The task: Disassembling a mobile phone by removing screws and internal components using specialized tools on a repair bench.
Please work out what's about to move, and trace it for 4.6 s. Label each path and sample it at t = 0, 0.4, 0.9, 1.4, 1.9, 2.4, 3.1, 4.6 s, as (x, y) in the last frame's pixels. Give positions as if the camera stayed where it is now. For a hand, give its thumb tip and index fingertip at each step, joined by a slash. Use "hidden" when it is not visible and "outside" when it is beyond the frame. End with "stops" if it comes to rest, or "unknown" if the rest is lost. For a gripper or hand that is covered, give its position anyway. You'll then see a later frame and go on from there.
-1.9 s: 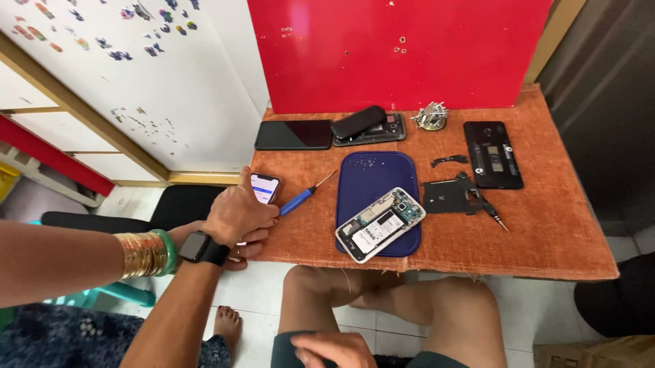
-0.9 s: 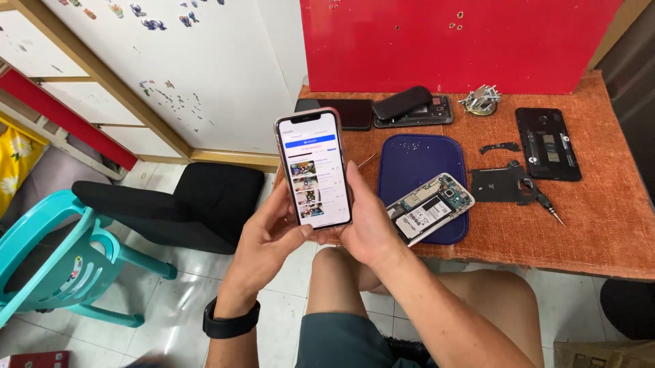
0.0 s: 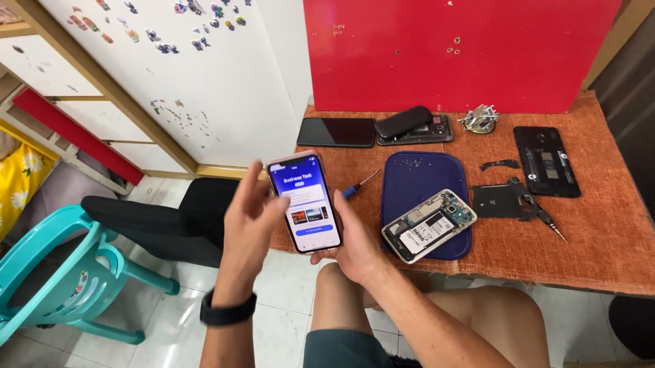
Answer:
left hand: (294, 197)/(262, 161) (318, 158)/(304, 169) (294, 224)/(281, 151) (292, 171)/(287, 151) (295, 199)/(281, 162) (320, 207)/(279, 164) (319, 200)/(282, 165) (331, 245)/(290, 199)

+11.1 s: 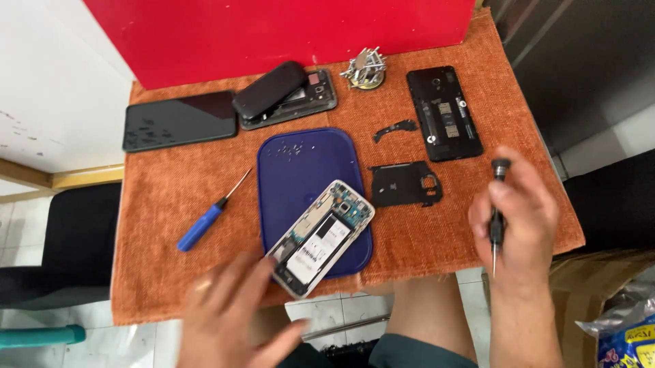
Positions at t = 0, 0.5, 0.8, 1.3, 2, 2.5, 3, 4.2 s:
opened white phone with exposed battery: (320, 238) (330, 241) (334, 243) (321, 238) (323, 240) (327, 234) stops
black precision screwdriver: (497, 217) (490, 227) (486, 227) (497, 221) (495, 206) (490, 205) (489, 209) (495, 203)
small black speaker module: (289, 274) (299, 287) (303, 291) (327, 289) (318, 285) (323, 277) stops
left hand: (322, 312)/(283, 247) (325, 286)/(293, 227) (322, 287)/(290, 226) (361, 269)/(298, 232) (323, 313)/(299, 247) (320, 303)/(301, 256) (320, 301)/(305, 258) (317, 295)/(305, 269)
right hand: (489, 186)/(494, 149) (484, 206)/(488, 164) (481, 206)/(486, 166) (496, 197)/(499, 157) (502, 180)/(508, 156) (497, 181)/(505, 149) (498, 183)/(504, 151) (502, 189)/(526, 147)

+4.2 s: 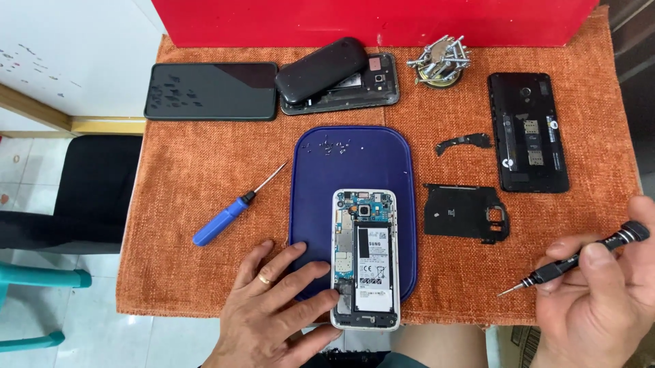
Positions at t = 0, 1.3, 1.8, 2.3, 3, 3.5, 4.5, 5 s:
black precision screwdriver: (575, 260) hidden hidden (627, 305) (455, 276) (410, 305) (416, 311) (429, 321)
left hand: (342, 330)/(334, 298) (349, 324)/(342, 298) (347, 326)/(340, 311) (326, 327)/(324, 316) (296, 305)/(299, 294) (333, 334)/(330, 316) (332, 329)/(330, 320) (337, 330)/(327, 307)
right hand: (593, 247)/(635, 200) outside unknown

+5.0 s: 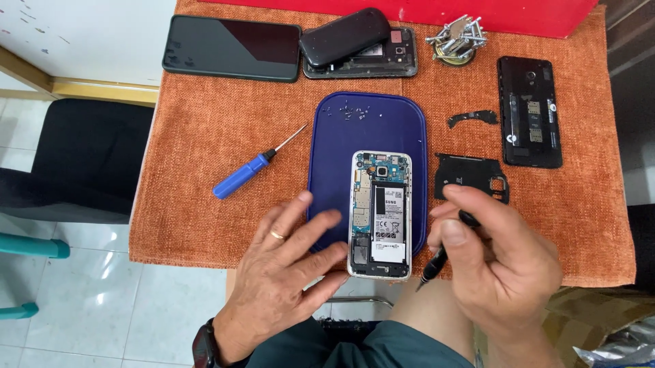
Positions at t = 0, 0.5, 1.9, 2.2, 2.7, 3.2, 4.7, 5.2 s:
black precision screwdriver: (443, 254) (393, 266) (434, 218) (575, 175) (591, 138) (544, 131) hidden hidden
small black speaker module: (369, 262) (369, 262) (404, 250) (528, 212) (549, 166) (483, 193) stops
left hand: (350, 272)/(343, 250) (292, 264)/(286, 246) (363, 283)/(366, 238) (360, 288)/(362, 242) (328, 262)/(323, 224) (325, 252)/(325, 231) unknown
right hand: (446, 222)/(449, 191) (366, 290)/(366, 222) (398, 253)/(418, 250) (515, 185)/(511, 161) (548, 131)/(543, 124) (515, 137)/(513, 127) unknown

